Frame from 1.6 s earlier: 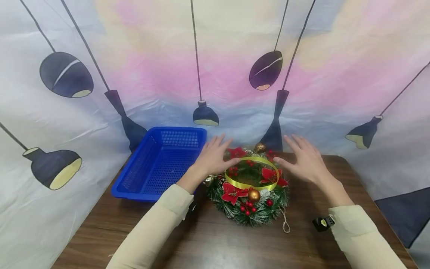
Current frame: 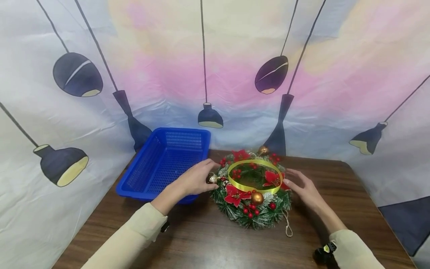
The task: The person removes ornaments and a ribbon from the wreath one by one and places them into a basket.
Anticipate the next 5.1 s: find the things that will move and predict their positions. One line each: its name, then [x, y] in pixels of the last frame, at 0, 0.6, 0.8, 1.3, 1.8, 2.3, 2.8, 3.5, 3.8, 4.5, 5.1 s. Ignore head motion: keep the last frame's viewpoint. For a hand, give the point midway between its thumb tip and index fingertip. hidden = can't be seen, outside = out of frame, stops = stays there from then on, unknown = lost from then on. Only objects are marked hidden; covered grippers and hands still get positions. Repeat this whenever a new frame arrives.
pale gold ball ornament: [213, 179] [213, 181] [212, 180] [212, 181] [214, 181] [218, 176] [219, 175] [222, 172] [220, 172] [223, 172] [226, 171]
left hand: [214, 177] [211, 181] [211, 182] [211, 184] [213, 185] [219, 180] [220, 177] [222, 173] [220, 173] [223, 174] [225, 173]

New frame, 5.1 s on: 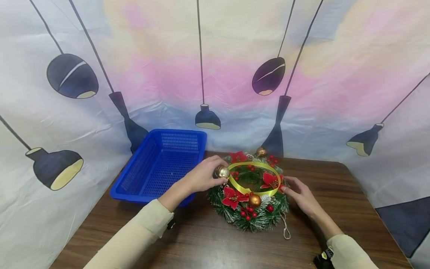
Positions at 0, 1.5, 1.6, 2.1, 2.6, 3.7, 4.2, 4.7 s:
pale gold ball ornament: [223, 173] [229, 173] [230, 173] [228, 171] [211, 161] [179, 166] [180, 169] [182, 173]
left hand: [222, 175] [228, 174] [229, 174] [227, 171] [210, 162] [177, 165] [178, 167] [212, 168]

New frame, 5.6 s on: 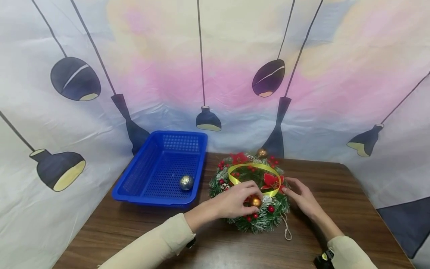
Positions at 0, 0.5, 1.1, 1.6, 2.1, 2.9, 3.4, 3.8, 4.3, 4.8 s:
copper ball ornament: [255, 202] [255, 188] [245, 186] [240, 189] [231, 182] [185, 164] [183, 168] [184, 169] [189, 168] hidden
left hand: [257, 206] [255, 191] [245, 187] [240, 192] [231, 183] [184, 165] [180, 169] [181, 168] [186, 168] [189, 167]

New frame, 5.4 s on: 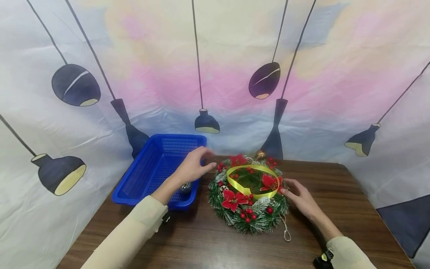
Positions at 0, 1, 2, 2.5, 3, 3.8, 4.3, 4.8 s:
copper ball ornament: [260, 155] [260, 155] [261, 155] [261, 155] [261, 154] [260, 152] [255, 150] [250, 148]
left hand: [210, 160] [250, 148] [257, 149] [257, 151] [258, 154] [258, 153] [254, 151] [248, 150]

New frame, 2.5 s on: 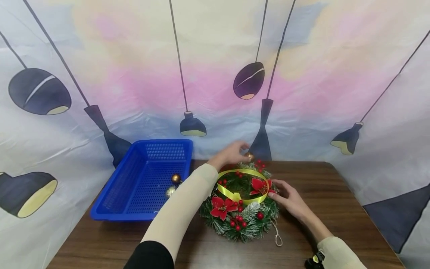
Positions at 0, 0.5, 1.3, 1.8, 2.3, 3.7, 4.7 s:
copper ball ornament: [249, 157] [249, 156] [248, 154] [243, 152] [238, 150] [199, 171] [164, 184]
left hand: [245, 154] [247, 157] [246, 155] [242, 154] [236, 152] [197, 173] [160, 185]

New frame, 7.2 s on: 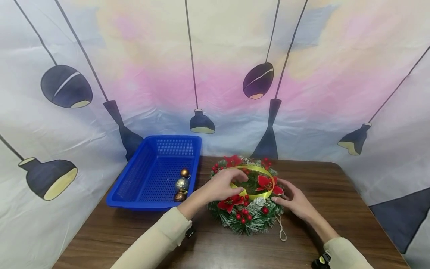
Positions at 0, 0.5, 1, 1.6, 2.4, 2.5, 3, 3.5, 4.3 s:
yellow ribbon loop: [249, 182] [249, 183] [248, 183] [248, 183] [249, 183] [249, 183] [249, 182] [248, 175] [229, 158]
left hand: [241, 185] [244, 190] [244, 193] [242, 196] [244, 198] [244, 198] [245, 196] [236, 179] [216, 154]

